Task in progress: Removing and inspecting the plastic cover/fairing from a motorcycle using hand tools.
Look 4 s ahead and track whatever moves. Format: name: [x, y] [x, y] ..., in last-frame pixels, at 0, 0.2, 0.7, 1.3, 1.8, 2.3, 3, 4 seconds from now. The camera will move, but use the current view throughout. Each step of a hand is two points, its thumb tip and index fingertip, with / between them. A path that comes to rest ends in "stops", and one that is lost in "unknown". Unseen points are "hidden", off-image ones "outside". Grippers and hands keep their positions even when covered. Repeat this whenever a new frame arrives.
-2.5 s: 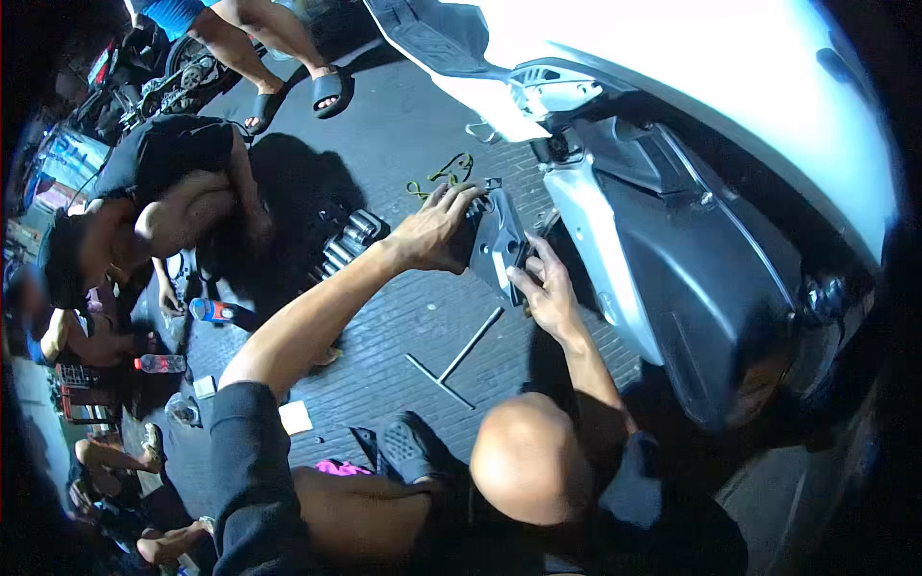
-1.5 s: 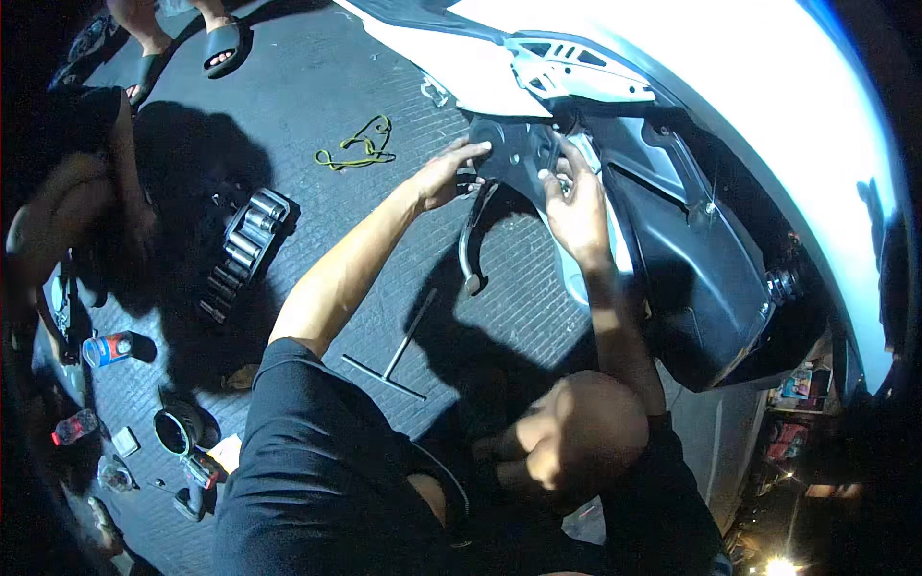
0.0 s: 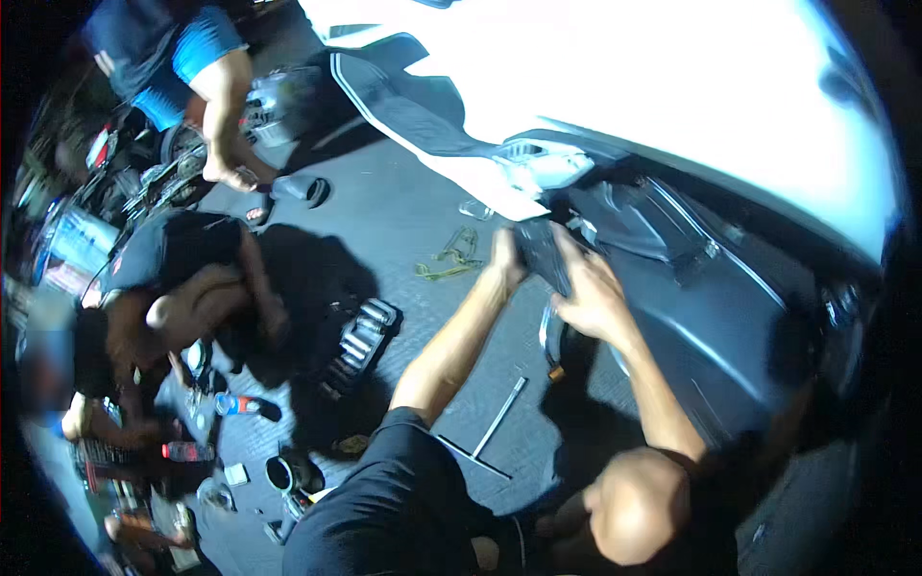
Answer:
black plastic engine cover: [543, 252] [566, 256] [582, 254] [565, 258] [562, 255] [566, 255] [538, 262] [515, 246]
left hand: [532, 221]/[562, 223] [542, 226]/[571, 227] [549, 219]/[577, 220] [541, 226]/[560, 220] [541, 241]/[568, 232] [529, 248]/[574, 237] [512, 249]/[546, 254] [492, 252]/[525, 256]
right hand: [571, 297]/[579, 227] [581, 299]/[586, 227] [592, 294]/[595, 225] [575, 296]/[583, 232] [578, 291]/[584, 227] [576, 278]/[587, 238] [519, 308]/[548, 268] [524, 280]/[527, 279]

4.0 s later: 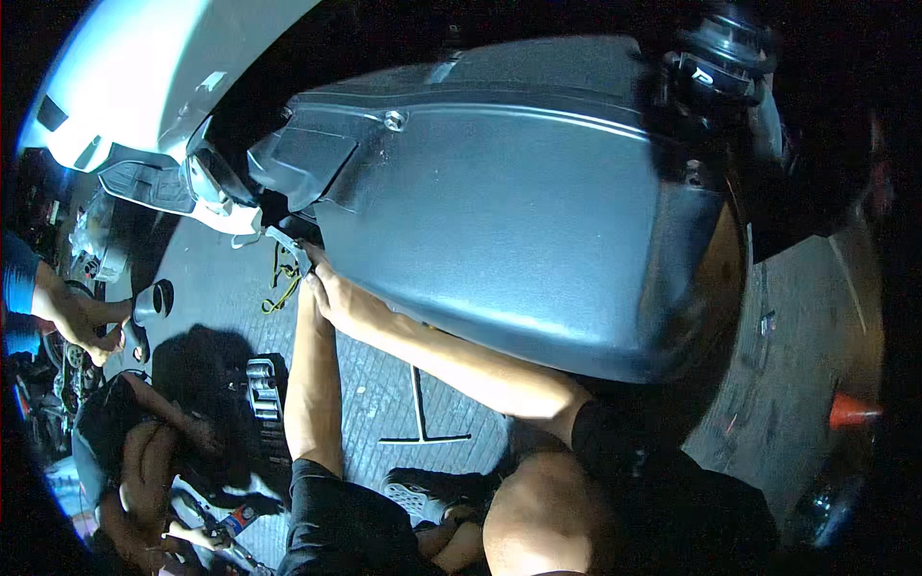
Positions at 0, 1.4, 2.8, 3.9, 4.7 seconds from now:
black plastic engine cover: [291, 248] [334, 233] [320, 270] [355, 311] [316, 267]
chrome side kickstand: [245, 239] [245, 239] [250, 231] [221, 256] [221, 256]
left hand: [284, 264]/[316, 244] [292, 216]/[321, 202] [282, 219]/[278, 223] [257, 297]/[266, 304] [286, 248]/[318, 245]
right hand: [308, 279]/[316, 273] [333, 259]/[340, 232] [337, 279]/[344, 258] [373, 329]/[378, 310] [342, 299]/[349, 269]

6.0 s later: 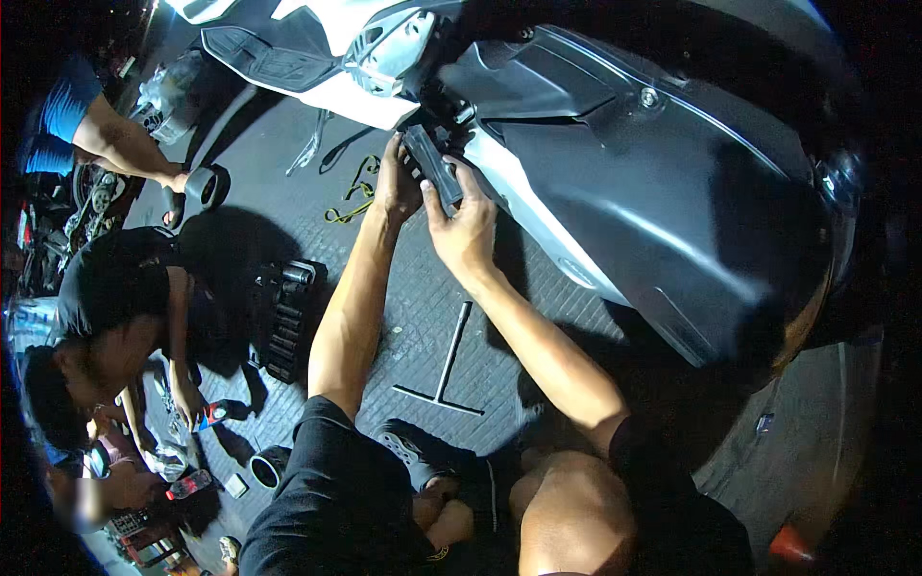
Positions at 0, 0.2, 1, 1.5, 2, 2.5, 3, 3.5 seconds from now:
black plastic engine cover: [431, 166] [424, 167] [424, 174] [416, 176] [417, 182] [419, 181] [424, 168] [434, 174]
left hand: [395, 134]/[427, 135] [389, 136]/[419, 137] [371, 128]/[408, 117] [369, 124]/[406, 124] [360, 126]/[398, 117] [375, 127]/[419, 119] [390, 142]/[421, 140] [394, 139]/[431, 143]
right hand: [431, 183]/[445, 161] [423, 183]/[438, 157] [430, 219]/[440, 194] [425, 211]/[438, 201] [430, 213]/[443, 194] [440, 214]/[445, 195] [431, 195]/[442, 188] [435, 192]/[446, 186]

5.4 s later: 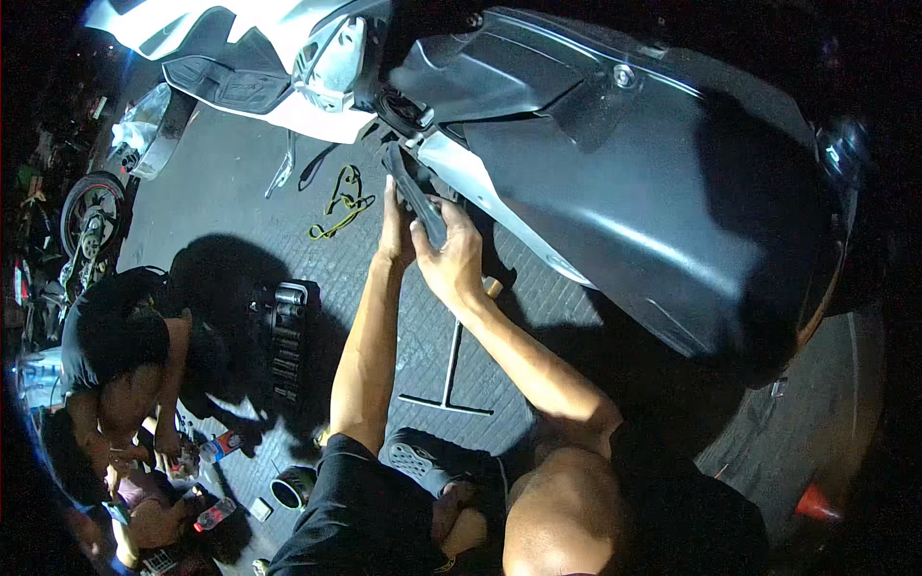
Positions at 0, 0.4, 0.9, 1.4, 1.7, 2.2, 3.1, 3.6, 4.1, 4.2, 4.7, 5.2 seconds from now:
black plastic engine cover: [415, 194] [404, 168] [391, 148] [404, 160] [411, 156] [417, 143] [414, 144] [415, 142] [417, 150] [415, 150] [411, 188] [391, 277]
left hand: [383, 175]/[426, 180] [388, 168]/[436, 175] [374, 150]/[425, 156] [382, 152]/[433, 148] [378, 141]/[430, 134] [380, 141]/[427, 125] [375, 139]/[417, 119] [396, 135]/[422, 115] [398, 144]/[428, 121] [398, 145]/[430, 122] [405, 198]/[426, 179] [348, 247]/[380, 252]
right hand: [414, 218]/[423, 205] [406, 217]/[422, 179] [395, 217]/[412, 170] [417, 237]/[426, 196] [394, 178]/[398, 134] [398, 144]/[438, 115] [388, 149]/[426, 126] [397, 149]/[436, 126] [388, 147]/[429, 125] [383, 148]/[425, 122] [397, 199]/[432, 189] [421, 328]/[436, 325]

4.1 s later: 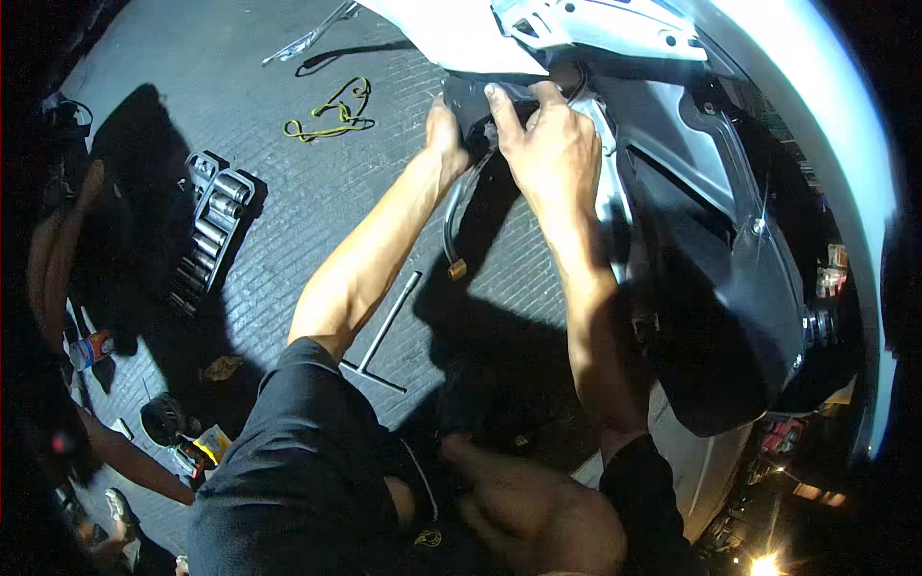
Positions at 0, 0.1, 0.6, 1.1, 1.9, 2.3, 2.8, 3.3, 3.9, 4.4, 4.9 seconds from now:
black plastic engine cover: [483, 108] [481, 107] [435, 136] [368, 215] [514, 544] [642, 382] [550, 414] [435, 370] [434, 399] [355, 317] [317, 345]
pink cloth with black piece: hidden hidden hidden hidden [276, 517] [276, 517] [276, 517] [265, 506] outside [303, 569] hidden
left hand: [448, 88]/[490, 86] [448, 89]/[492, 88] [406, 139]/[437, 133] [329, 160]/[354, 181] [386, 571]/[398, 565] outside outside [323, 509]/[296, 499] outside outside [249, 469]/[252, 459]
right hand: [496, 95]/[534, 102] [492, 93]/[533, 97] [446, 144]/[480, 154] [393, 287]/[404, 288] outside/[634, 527] [664, 452]/[696, 414] [566, 467]/[588, 468] [470, 402]/[478, 398] [487, 448]/[511, 451] [394, 363]/[410, 354] [372, 377]/[361, 337]

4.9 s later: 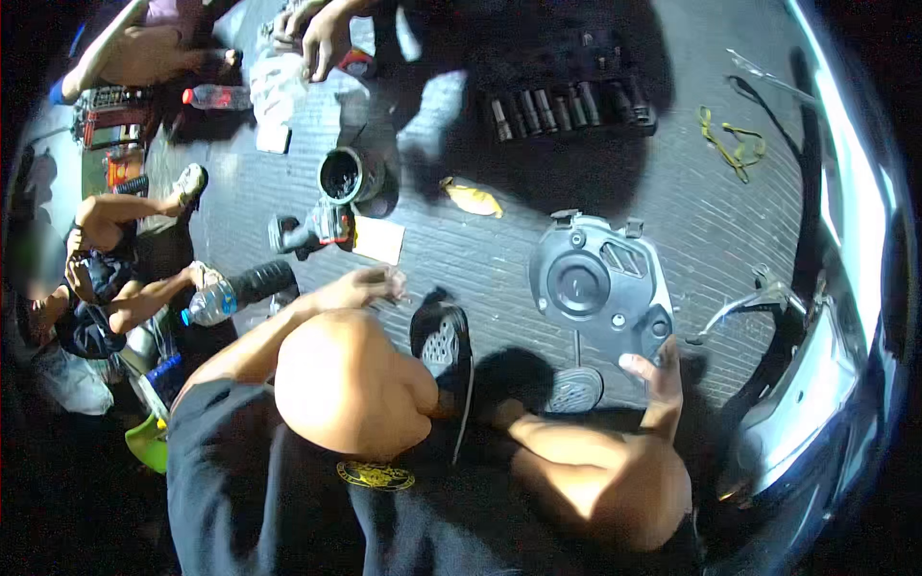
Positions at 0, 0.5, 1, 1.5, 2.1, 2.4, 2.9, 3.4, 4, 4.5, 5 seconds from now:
black plastic engine cover: [602, 288] [699, 303] [694, 329] [754, 342] [795, 315] [802, 285] [817, 295] [818, 282] [794, 277] [714, 329] [709, 312]
left hand: [393, 291]/[403, 285] [691, 277]/[690, 211] [690, 337]/[701, 214] [767, 282]/[744, 222] [812, 264]/[795, 262] [832, 238]/[816, 257] [846, 245]/[831, 254] [832, 236]/[821, 241] [806, 221]/[791, 244] [833, 270]/[844, 255] [839, 208]/[828, 201]
right hand: [626, 361]/[635, 319] [672, 384]/[686, 332] [667, 398]/[691, 348] [726, 446]/[727, 394] [776, 367]/[774, 350] [779, 324]/[780, 315] [806, 337]/[809, 333] [818, 330]/[814, 318] [793, 321]/[780, 311] [698, 335]/[696, 331] [691, 326]/[692, 318]

